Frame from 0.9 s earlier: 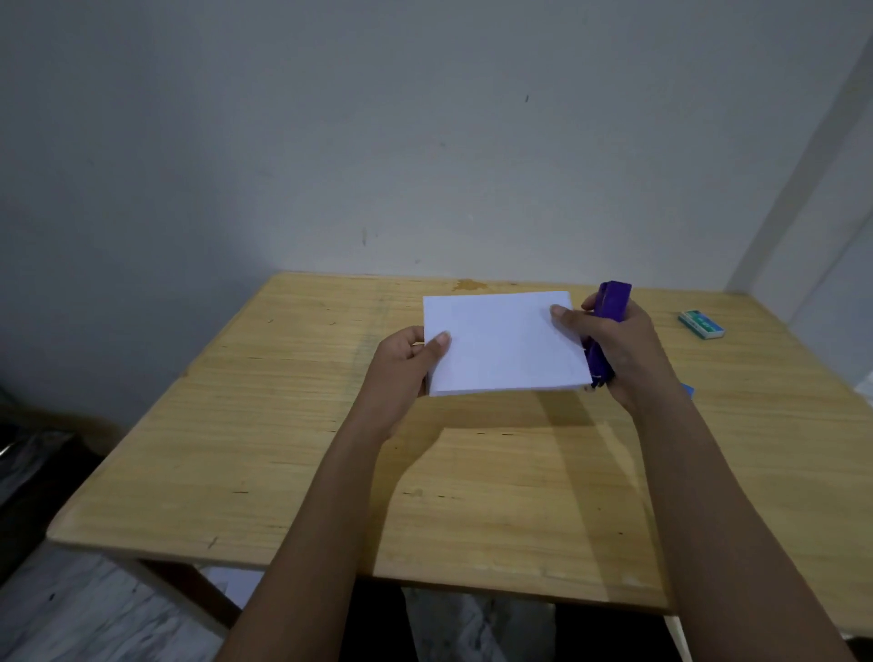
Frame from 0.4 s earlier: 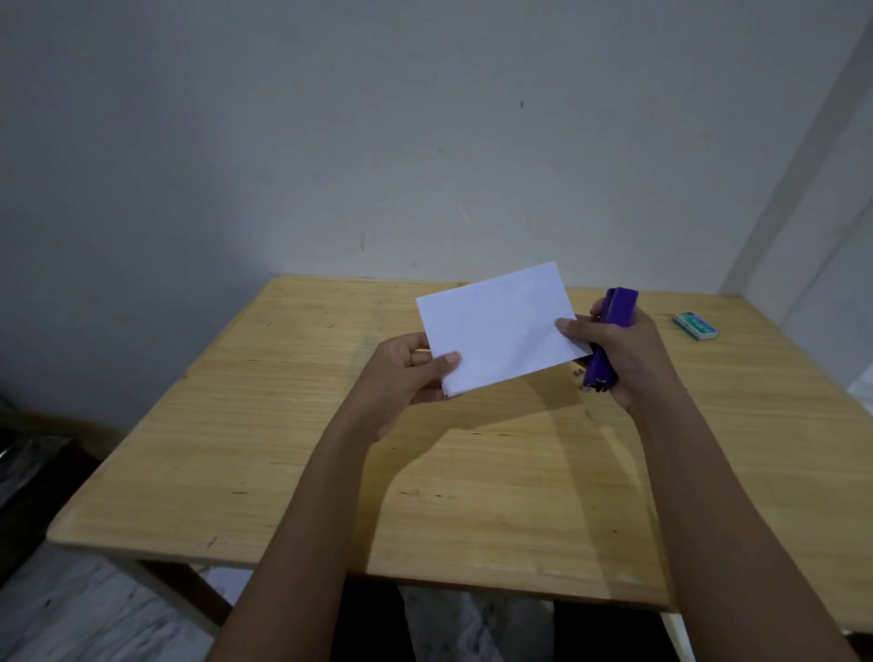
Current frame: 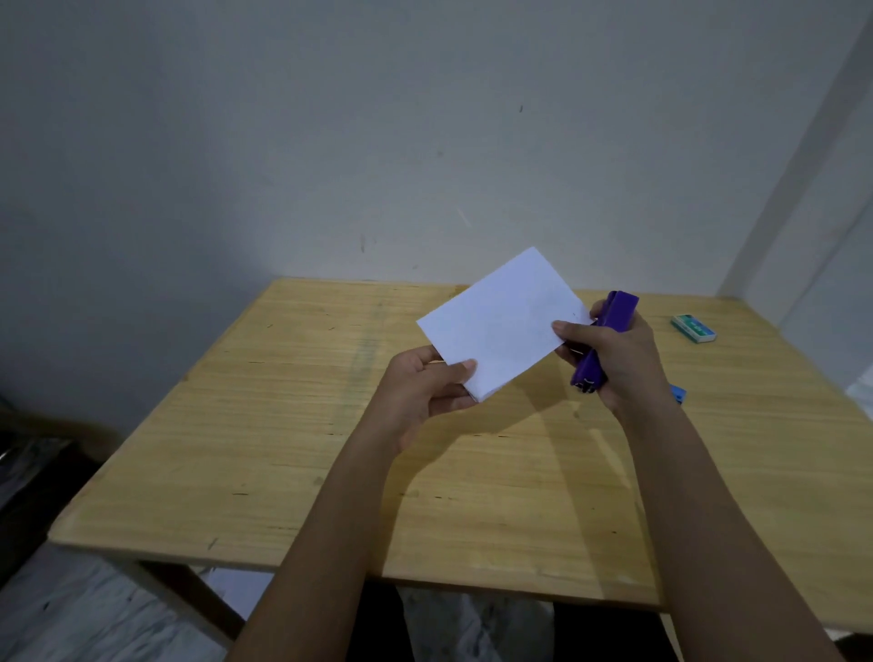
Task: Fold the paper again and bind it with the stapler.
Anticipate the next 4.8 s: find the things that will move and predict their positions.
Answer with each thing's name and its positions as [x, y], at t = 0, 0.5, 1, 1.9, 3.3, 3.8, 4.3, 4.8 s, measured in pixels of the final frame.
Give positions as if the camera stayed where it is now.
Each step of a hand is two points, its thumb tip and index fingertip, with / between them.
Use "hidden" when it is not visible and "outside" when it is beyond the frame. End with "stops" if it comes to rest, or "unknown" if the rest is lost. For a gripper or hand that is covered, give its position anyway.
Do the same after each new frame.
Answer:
folded white paper: [505, 322] [440, 289] [451, 275] [456, 270] [499, 305] [521, 307] stops
purple stapler: [604, 341] [569, 365] [537, 378] [493, 383] [517, 378] [516, 380] [512, 387] [509, 390]
left hand: [473, 363]/[475, 352] [426, 331]/[426, 328] [433, 324]/[433, 323] [416, 305]/[407, 299] [483, 354]/[468, 305] [477, 341]/[475, 372] [471, 337]/[473, 367] [476, 337]/[476, 363]
right hand: [555, 326]/[592, 312] [570, 297]/[547, 329] [528, 335]/[506, 342] [481, 376]/[478, 353] [503, 351]/[498, 366] [508, 335]/[491, 371] [498, 342]/[482, 370] [497, 343]/[481, 368]

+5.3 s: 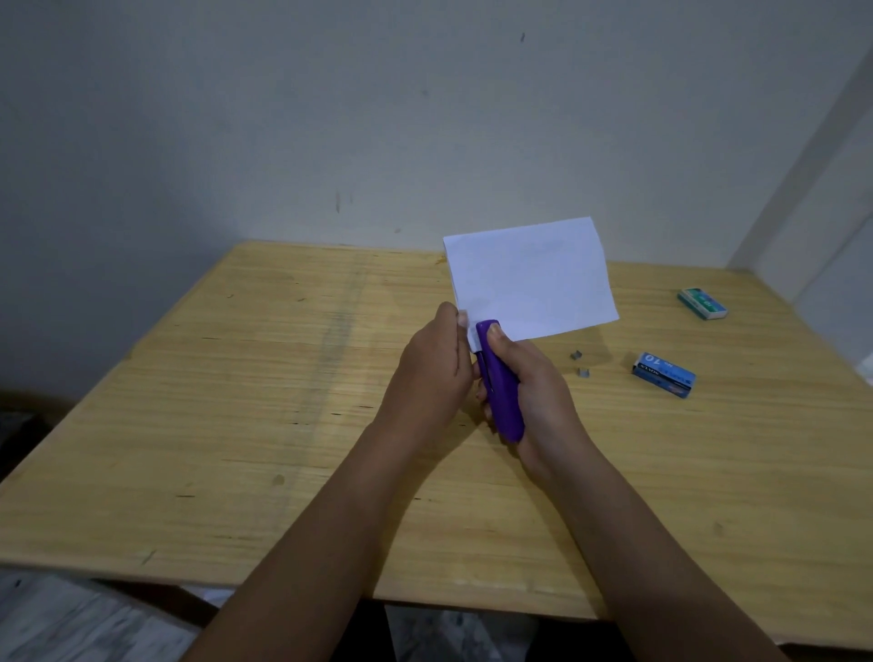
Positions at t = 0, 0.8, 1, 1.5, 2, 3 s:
folded white paper: [529, 281] [510, 272] [488, 300] [406, 338] [388, 321] [388, 321]
purple stapler: [499, 381] [553, 357] [592, 359] [588, 348] [545, 300] [538, 304]
left hand: [468, 315]/[472, 343] [449, 305]/[451, 340] [432, 312]/[430, 348] [340, 349]/[321, 339] [404, 328]/[395, 298] [407, 328]/[400, 301]
right hand: [488, 326]/[478, 352] [580, 305]/[531, 324] [621, 317]/[581, 319] [590, 320]/[576, 320] [535, 288]/[552, 289] [640, 370]/[627, 336]

